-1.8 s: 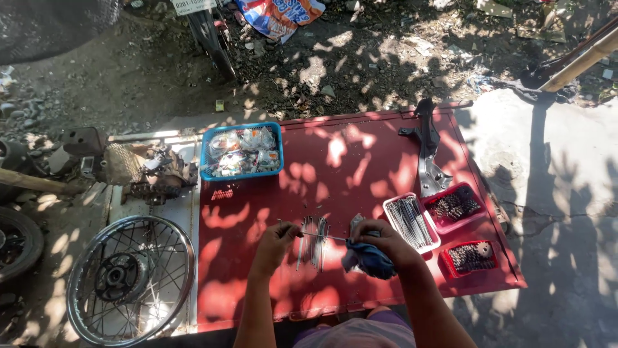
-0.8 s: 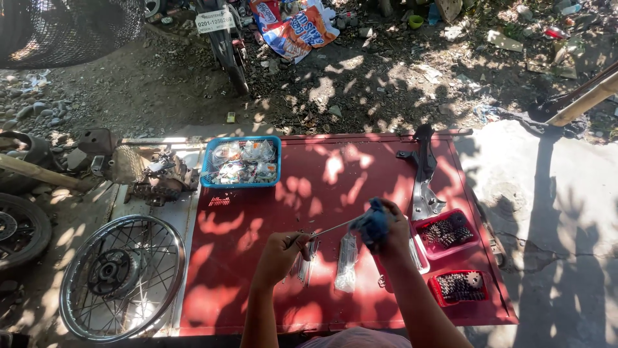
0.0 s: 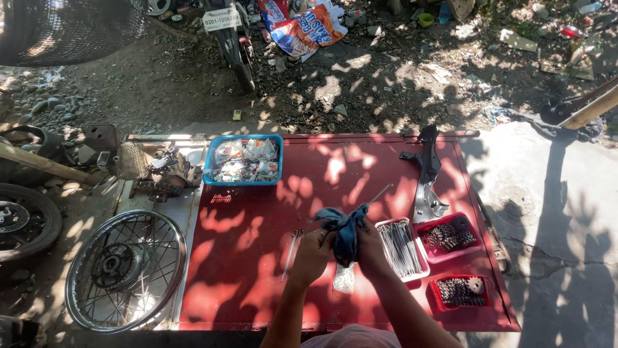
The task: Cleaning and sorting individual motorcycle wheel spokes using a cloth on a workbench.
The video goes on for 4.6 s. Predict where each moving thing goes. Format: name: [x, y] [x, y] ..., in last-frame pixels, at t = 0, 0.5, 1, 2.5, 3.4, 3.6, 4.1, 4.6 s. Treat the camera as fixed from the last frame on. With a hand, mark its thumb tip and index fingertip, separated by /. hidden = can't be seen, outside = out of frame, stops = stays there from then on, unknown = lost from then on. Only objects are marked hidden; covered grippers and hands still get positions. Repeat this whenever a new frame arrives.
blue cloth: [344, 232] [345, 233] [372, 211] [348, 230] [363, 218] [363, 218] [344, 235] [376, 241]
single metal spoke: [365, 206] [365, 207] [349, 223] [362, 213] [339, 224] [339, 224] [362, 210] [378, 214]
left hand: [333, 232]/[334, 238] [331, 233]/[326, 245] [326, 233]/[329, 244] [321, 228]/[322, 250] [318, 234]/[316, 244] [319, 235]/[315, 241] [334, 237]/[332, 240] [344, 229]/[345, 235]
right hand: [360, 221]/[350, 219] [353, 224]/[345, 225] [391, 204]/[380, 200] [356, 222]/[348, 219] [376, 203]/[361, 203] [375, 204]/[358, 202] [360, 220]/[345, 221] [380, 215]/[366, 222]

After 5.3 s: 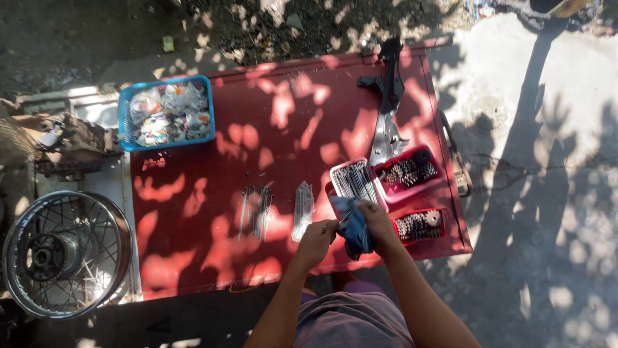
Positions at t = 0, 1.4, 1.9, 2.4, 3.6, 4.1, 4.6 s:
blue cloth: [352, 225] [353, 231] [324, 213] [353, 206] [339, 197] [325, 206] [297, 207]
single metal spoke: hidden [315, 244] [323, 235] [332, 222] hidden hidden [305, 199]
left hand: [337, 221]/[339, 233] [305, 217]/[313, 215] [308, 207]/[303, 198] [325, 217]/[331, 222] [318, 218]/[322, 225] [295, 225]/[299, 226] [276, 222]/[282, 224]
right hand: [366, 199]/[354, 202] [343, 214]/[346, 211] [330, 215]/[325, 200] [348, 205]/[348, 195] [346, 200]/[342, 189] [331, 203]/[330, 190] [302, 212]/[298, 203]

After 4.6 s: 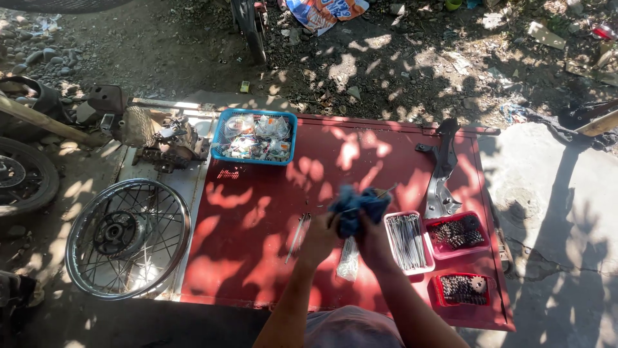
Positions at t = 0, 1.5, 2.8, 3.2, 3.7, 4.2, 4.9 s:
blue cloth: [358, 208] [382, 195] [372, 220] [388, 196] [370, 236] [410, 198] [367, 223]
single metal spoke: [367, 201] [347, 210] [324, 212] [347, 210] [325, 219] [363, 219] [398, 202]
left hand: [341, 215]/[342, 221] [330, 210]/[328, 228] [289, 189]/[290, 214] [322, 201]/[318, 225] [301, 192]/[303, 215] [345, 225]/[337, 242] [364, 227]/[362, 241]
right hand: [362, 212]/[359, 205] [386, 194]/[382, 190] [372, 227]/[363, 214] [387, 196]/[385, 184] [370, 236]/[359, 221] [420, 187]/[413, 186] [373, 220]/[367, 214]

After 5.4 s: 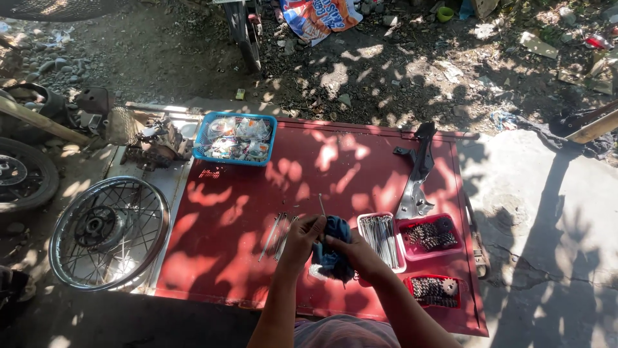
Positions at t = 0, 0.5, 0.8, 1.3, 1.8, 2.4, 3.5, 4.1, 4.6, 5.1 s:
blue cloth: [334, 251] [335, 260] [338, 248] [330, 262] [307, 272] [292, 282] [340, 267] [355, 259] [365, 257] [325, 275]
single metal spoke: [323, 213] [306, 220] [306, 220] [299, 223] [261, 231] [242, 253] [297, 234] hidden hidden hidden
left hand: [323, 219]/[330, 227] [301, 213]/[309, 215] [299, 212]/[306, 210] [299, 220]/[301, 221] [252, 224]/[259, 215] [227, 247]/[235, 239] [304, 239]/[306, 235] [355, 239]/[354, 236] [349, 247]/[351, 245] [300, 264]/[301, 266]
right hand: [330, 238]/[326, 239] [333, 249]/[324, 247] [350, 227]/[332, 232] [330, 246]/[323, 254] [302, 260]/[299, 262] [293, 271]/[292, 270] [349, 247]/[338, 258] [352, 243]/[356, 244] [365, 241]/[370, 241] [322, 257]/[323, 260]

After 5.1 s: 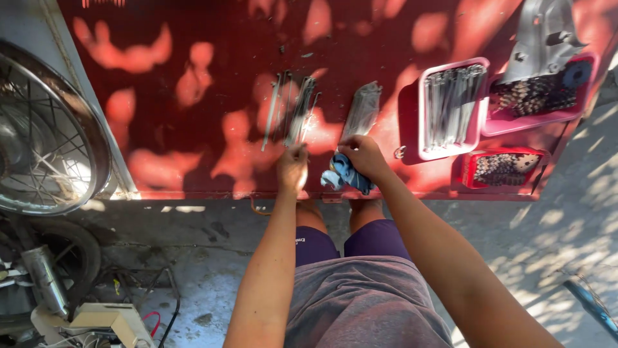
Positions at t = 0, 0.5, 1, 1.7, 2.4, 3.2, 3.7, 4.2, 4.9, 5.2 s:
blue cloth: [346, 175] [310, 157] [314, 164] [315, 187] [387, 224] [460, 218] [473, 242] [452, 223] [453, 229] [522, 244]
bunch of metal spokes: [294, 110] [309, 107] [313, 109] [301, 124] [314, 187] [348, 309] [370, 312] [372, 296] [358, 309] [343, 328]
left hand: [306, 148]/[308, 147] [289, 132]/[283, 122] [309, 131]/[301, 120] [311, 139]/[313, 140] [328, 163]/[326, 154] [401, 258]/[401, 238] [385, 258]/[384, 251] [386, 256]/[375, 239] [385, 262]/[374, 253] [376, 277]/[373, 260]
right hand: [342, 147]/[342, 149] [320, 130]/[323, 124] [315, 133]/[317, 127] [309, 149]/[310, 145] [378, 186]/[372, 180] [458, 231]/[452, 207] [506, 242]/[516, 210] [483, 219]/[481, 195] [482, 227]/[478, 202] [545, 248]/[559, 225]

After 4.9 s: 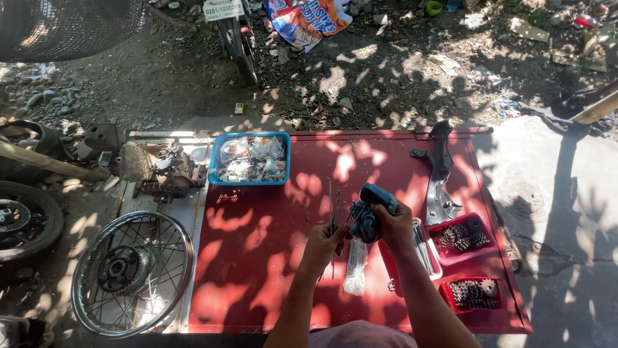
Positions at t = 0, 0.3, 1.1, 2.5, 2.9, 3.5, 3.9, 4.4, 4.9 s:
blue cloth: [370, 213] [384, 201] [378, 203] [387, 203] [431, 195] [385, 196] [380, 214] [378, 213] [373, 211]
bunch of metal spokes: [334, 223] [328, 221] [316, 219] [307, 220] [309, 221] [311, 223] [317, 228] [311, 225] [310, 227]
left hand: [347, 226]/[348, 239] [343, 226]/[344, 233] [332, 224]/[333, 232] [322, 217]/[327, 216] [324, 214]/[330, 213] [331, 219]/[338, 220] [333, 224]/[341, 228] [327, 218]/[335, 221] [325, 219]/[332, 220]
right hand: [375, 204]/[372, 199] [388, 197]/[387, 190] [383, 202]/[383, 188] [398, 196]/[395, 188] [436, 192]/[437, 185] [392, 197]/[398, 181] [395, 198]/[398, 174] [392, 197]/[396, 174] [394, 199]/[388, 178]

